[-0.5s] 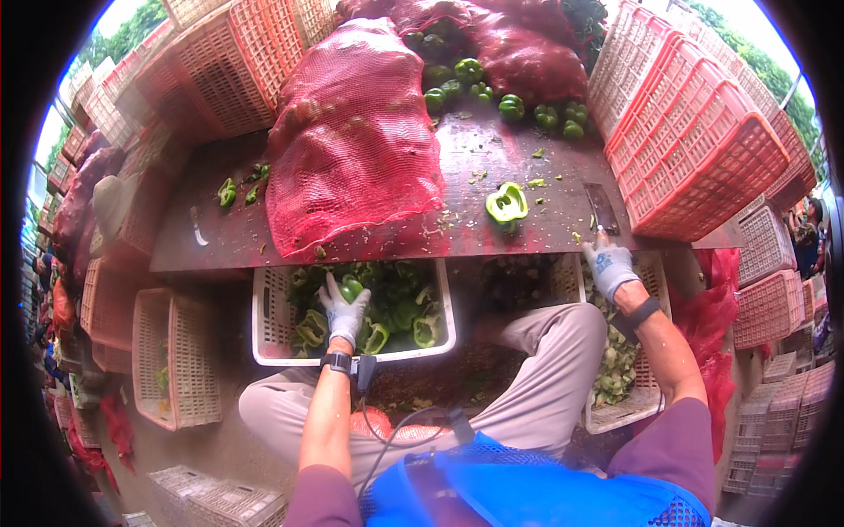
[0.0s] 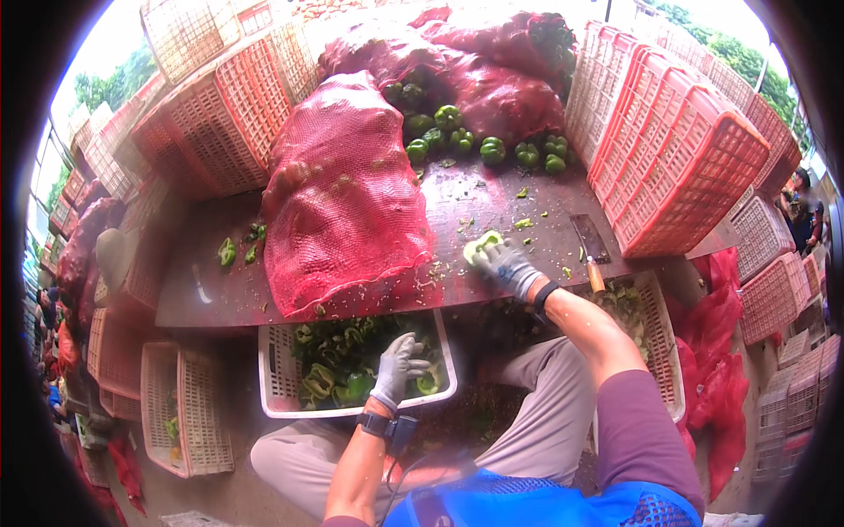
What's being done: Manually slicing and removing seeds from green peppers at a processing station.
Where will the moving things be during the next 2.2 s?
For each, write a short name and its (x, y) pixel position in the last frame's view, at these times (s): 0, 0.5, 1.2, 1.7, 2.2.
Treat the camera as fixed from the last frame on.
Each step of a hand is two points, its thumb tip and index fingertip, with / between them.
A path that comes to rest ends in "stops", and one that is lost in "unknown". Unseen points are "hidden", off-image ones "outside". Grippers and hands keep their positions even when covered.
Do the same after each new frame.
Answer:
cut green pepper half: (483, 246) (402, 335) (379, 351) (376, 351) (301, 341)
left hand: (408, 341)/(408, 335) (381, 340)/(402, 323) (364, 357)/(382, 333) (369, 351)/(375, 330) (319, 347)/(280, 327)
right hand: (485, 270)/(476, 259) (421, 363)/(398, 344) (398, 370)/(377, 358) (377, 326)/(367, 320) (617, 300)/(617, 279)

